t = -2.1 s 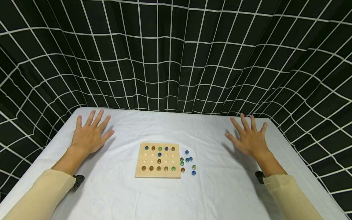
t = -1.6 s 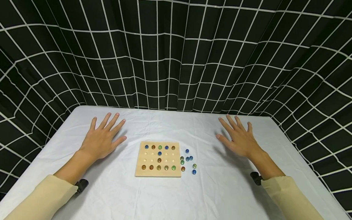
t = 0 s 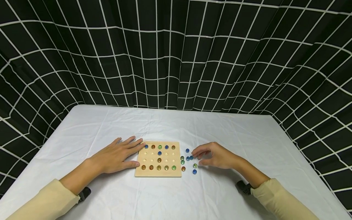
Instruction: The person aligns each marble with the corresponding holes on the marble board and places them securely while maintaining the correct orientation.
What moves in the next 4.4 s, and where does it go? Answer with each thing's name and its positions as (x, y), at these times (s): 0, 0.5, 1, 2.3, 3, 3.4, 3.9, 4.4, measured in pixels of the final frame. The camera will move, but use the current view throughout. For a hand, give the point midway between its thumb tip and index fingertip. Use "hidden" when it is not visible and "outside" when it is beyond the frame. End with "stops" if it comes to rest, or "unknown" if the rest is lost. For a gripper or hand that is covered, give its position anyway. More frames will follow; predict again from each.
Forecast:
light green glass marble: (195, 166) (195, 166) (196, 165) (181, 156) (175, 159) stops
right hand: (198, 160) (198, 162) (197, 165) (184, 156) (176, 159) (176, 159) (189, 145) (189, 151)

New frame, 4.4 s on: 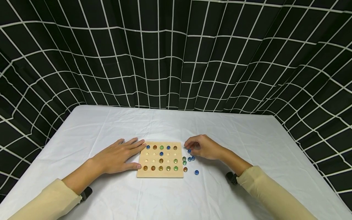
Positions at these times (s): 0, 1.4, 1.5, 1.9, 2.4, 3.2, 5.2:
dark blue glass marble: (189, 151) (176, 154) stops
light blue glass marble: (190, 159) (190, 159) (190, 159) (190, 159) (190, 159) (189, 159) (169, 158)
right hand: (191, 151) (176, 155) (176, 154) (182, 149) (194, 153) (194, 157) (171, 158)

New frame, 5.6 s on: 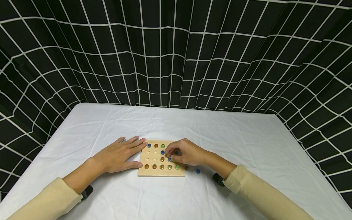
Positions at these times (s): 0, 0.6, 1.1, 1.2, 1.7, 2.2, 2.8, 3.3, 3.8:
blue glass marble: (194, 157) (194, 157) (194, 157) (194, 157) (194, 158) (190, 154) (177, 150) (171, 151) (169, 152)
right hand: (171, 158) (185, 148) (195, 153) (196, 154) (195, 157) (192, 154) (179, 150) (173, 152) (171, 152)

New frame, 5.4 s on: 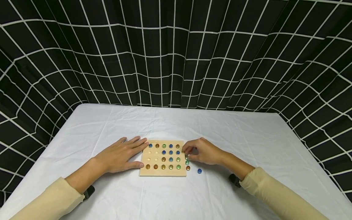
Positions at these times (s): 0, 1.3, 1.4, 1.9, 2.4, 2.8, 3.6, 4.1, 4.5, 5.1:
olive green glass marble: (186, 157) (169, 153) (167, 153) (158, 156) (156, 157) stops
right hand: (188, 156) (171, 152) (169, 152) (161, 156) (158, 158) (159, 155) (182, 155) (187, 158) (189, 161) (189, 158)

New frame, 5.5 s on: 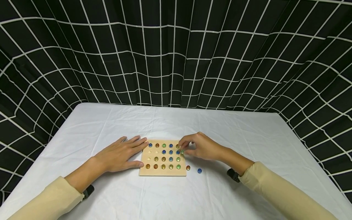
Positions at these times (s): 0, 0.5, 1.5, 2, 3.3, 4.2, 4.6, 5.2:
green glass marble: (182, 153) (170, 148) (157, 149) stops
right hand: (184, 151) (173, 148) (159, 149) (158, 150) (192, 157) (200, 170) (201, 171) (199, 169)

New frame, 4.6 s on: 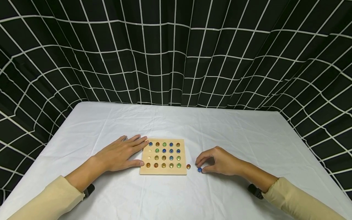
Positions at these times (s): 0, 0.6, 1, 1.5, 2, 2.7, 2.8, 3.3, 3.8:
blue glass marble: (200, 170) (197, 168) (190, 162) (176, 158) (165, 153) (153, 155) (151, 155) (149, 156) (149, 157)
right hand: (202, 170) (199, 168) (193, 161) (178, 157) (168, 153) (155, 155) (154, 155) (151, 156) (165, 152)

